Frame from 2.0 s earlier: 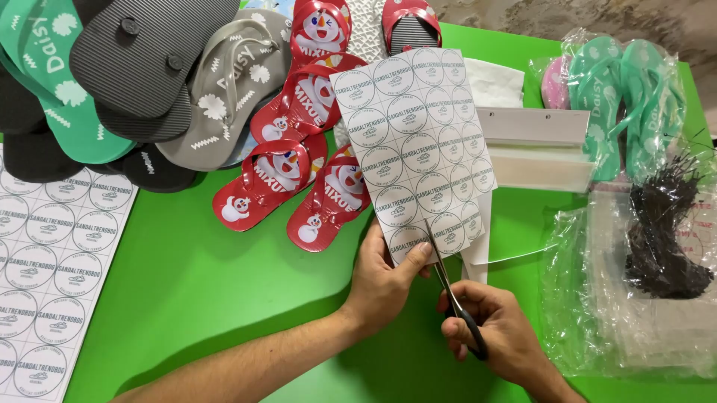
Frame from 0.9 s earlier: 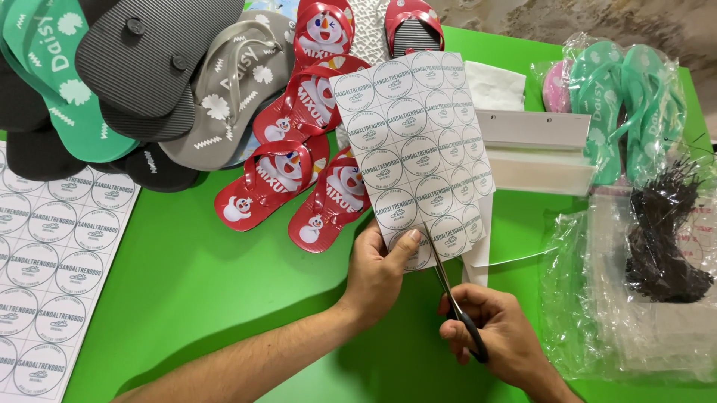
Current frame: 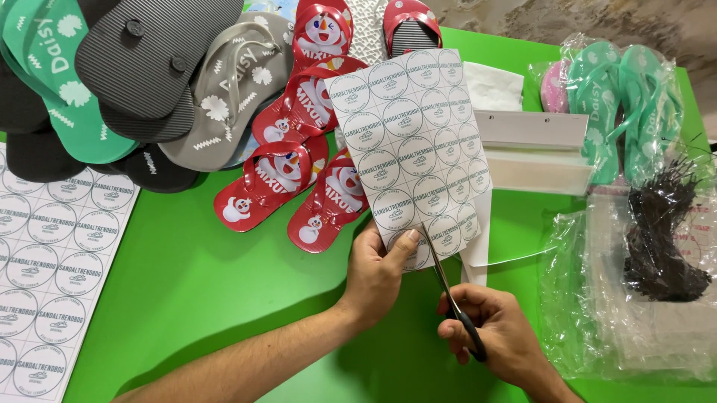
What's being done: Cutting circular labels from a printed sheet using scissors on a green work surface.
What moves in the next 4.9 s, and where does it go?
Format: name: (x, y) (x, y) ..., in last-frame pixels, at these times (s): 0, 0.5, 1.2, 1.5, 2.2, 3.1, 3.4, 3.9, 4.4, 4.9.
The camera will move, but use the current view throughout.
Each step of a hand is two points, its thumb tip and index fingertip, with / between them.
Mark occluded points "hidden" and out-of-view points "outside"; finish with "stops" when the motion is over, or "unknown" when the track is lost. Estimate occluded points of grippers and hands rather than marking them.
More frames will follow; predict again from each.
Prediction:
white sheet of circular labels: (409, 154) (409, 156) (412, 160) (414, 161) (404, 162) (357, 161) (362, 165) (352, 171) (362, 172) (372, 180)
black-handled scissors: (448, 294) (449, 294) (450, 297) (453, 304) (466, 304) (483, 286) (487, 288) (466, 307) (461, 300) (459, 285)
left hand: (415, 232)/(420, 218) (414, 232)/(419, 222) (414, 234)/(419, 218) (412, 233)/(417, 210) (399, 207)/(411, 202) (380, 221)/(400, 240) (404, 226)/(414, 240) (406, 224)/(413, 230) (418, 234)/(428, 247) (434, 246)/(441, 248)
right hand: (436, 330)/(443, 317) (436, 330)/(443, 317) (436, 333)/(443, 320) (438, 343)/(443, 326) (456, 358)/(459, 329) (474, 318)/(466, 296) (479, 325)/(470, 298) (479, 353)/(448, 327) (463, 341)/(446, 316) (450, 318)/(441, 297)

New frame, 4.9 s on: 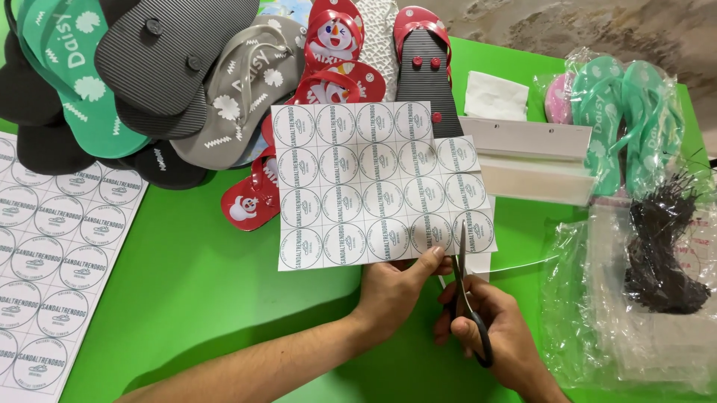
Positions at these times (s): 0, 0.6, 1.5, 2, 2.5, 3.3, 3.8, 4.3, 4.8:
right hand: (455, 323)/(444, 302) (451, 320)/(443, 299) (451, 318)/(443, 300) (453, 320)/(444, 301) (451, 318)/(448, 309) (447, 314)/(446, 307) stops

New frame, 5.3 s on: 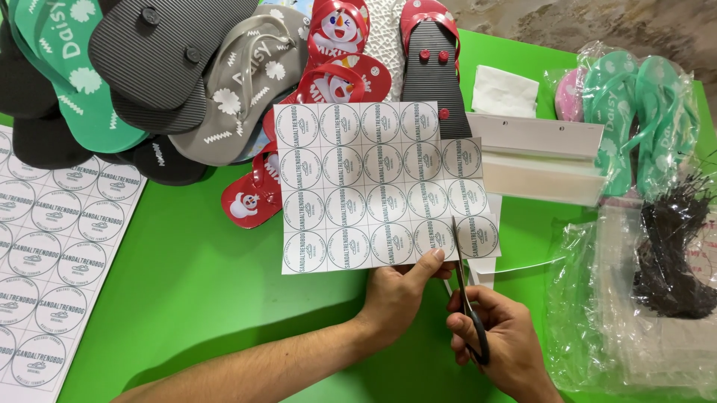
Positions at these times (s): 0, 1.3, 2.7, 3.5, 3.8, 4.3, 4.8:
white sheet of circular labels: (383, 185) (382, 186) (382, 197) (392, 205) (394, 211) (396, 220) (394, 219)
left hand: (441, 253)/(450, 268) (431, 247)/(447, 271) (435, 258)/(436, 312) (438, 272)/(438, 332) (442, 280)/(434, 337) (447, 285)/(436, 344) (447, 284)/(438, 343)
right hand: (447, 319)/(450, 313) (447, 318)/(449, 315) (453, 319)/(453, 310) (456, 322)/(454, 309) (460, 316)/(450, 302) (467, 314)/(450, 306) (464, 310)/(450, 300)

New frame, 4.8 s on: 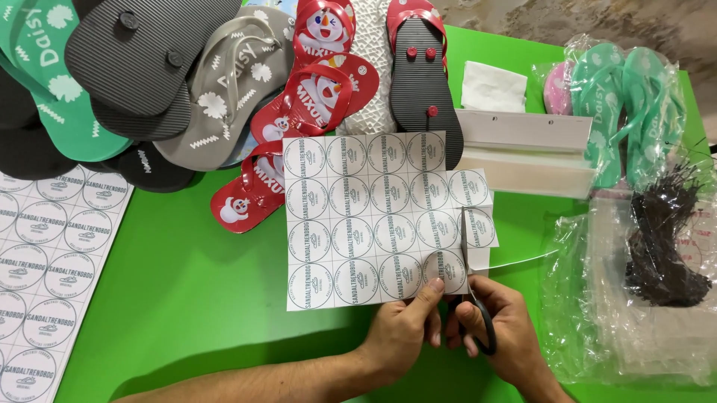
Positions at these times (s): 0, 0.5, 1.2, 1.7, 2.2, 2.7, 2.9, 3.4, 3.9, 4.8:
white sheet of circular labels: (385, 218) (385, 217) (383, 219) (384, 219) (383, 220) (386, 221) (386, 221) (384, 221) (376, 224) (378, 245)
left hand: (440, 281)/(433, 341) (441, 282)/(433, 340) (439, 280)/(436, 339) (439, 280)/(435, 339) (438, 281)/(436, 340) (439, 284)/(436, 341) (438, 283)/(436, 341) (439, 283)/(437, 342) (441, 286)/(436, 342) (441, 305)/(435, 349)

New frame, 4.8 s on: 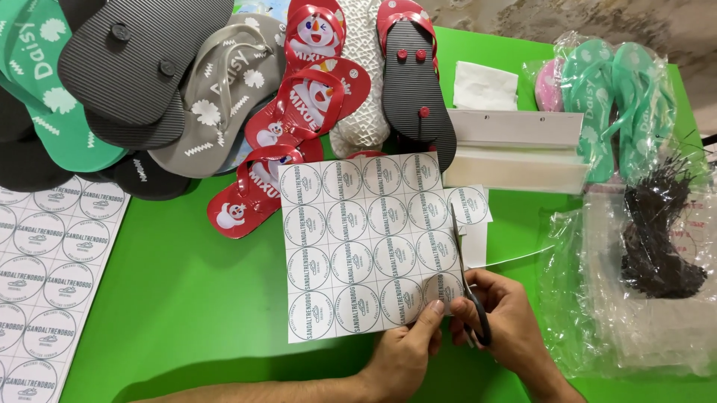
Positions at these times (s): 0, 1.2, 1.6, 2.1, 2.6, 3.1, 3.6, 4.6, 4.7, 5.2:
left hand: (437, 304)/(433, 348) (443, 316)/(456, 341) (444, 318)/(449, 344) (446, 319)/(452, 345) (445, 317)/(443, 350) (447, 314)/(456, 290) (447, 319)/(445, 352) (479, 343)/(454, 332) (464, 235)/(452, 229) (426, 161)/(405, 167)
right hand: (452, 304)/(450, 299) (456, 300)/(453, 294) (459, 298)/(453, 289) (462, 292)/(456, 292) (458, 292)/(447, 290) (458, 291)/(449, 288) (455, 293)/(452, 291) (455, 302)/(456, 294) (452, 293)/(450, 289) (451, 295)/(448, 290)

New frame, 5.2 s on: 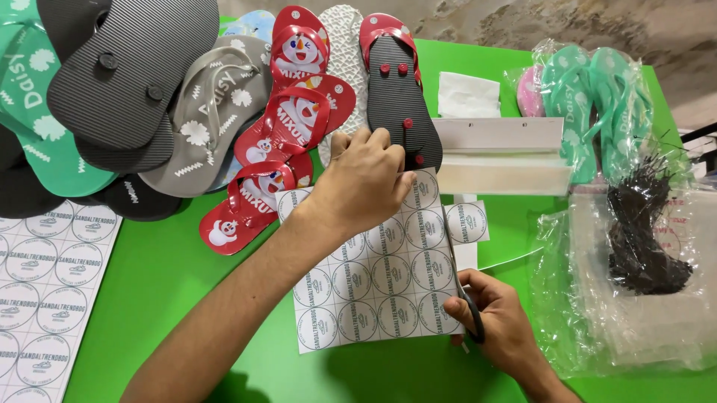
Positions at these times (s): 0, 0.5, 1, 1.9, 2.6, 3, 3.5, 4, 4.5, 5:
left hand: (412, 172)/(392, 178) (411, 163)/(397, 178) (411, 161)/(398, 176) (411, 161)/(399, 175) (416, 168)/(406, 181) (422, 177)/(407, 188) (418, 172)/(407, 180) stops
right hand: (443, 303)/(441, 298) (443, 304)/(440, 298) (442, 303)/(443, 298) (443, 306)/(441, 302) (455, 315)/(446, 304) (455, 314)/(451, 302) (444, 308)/(451, 302) (444, 309)/(448, 302) (450, 313)/(448, 300) (455, 311)/(449, 296)

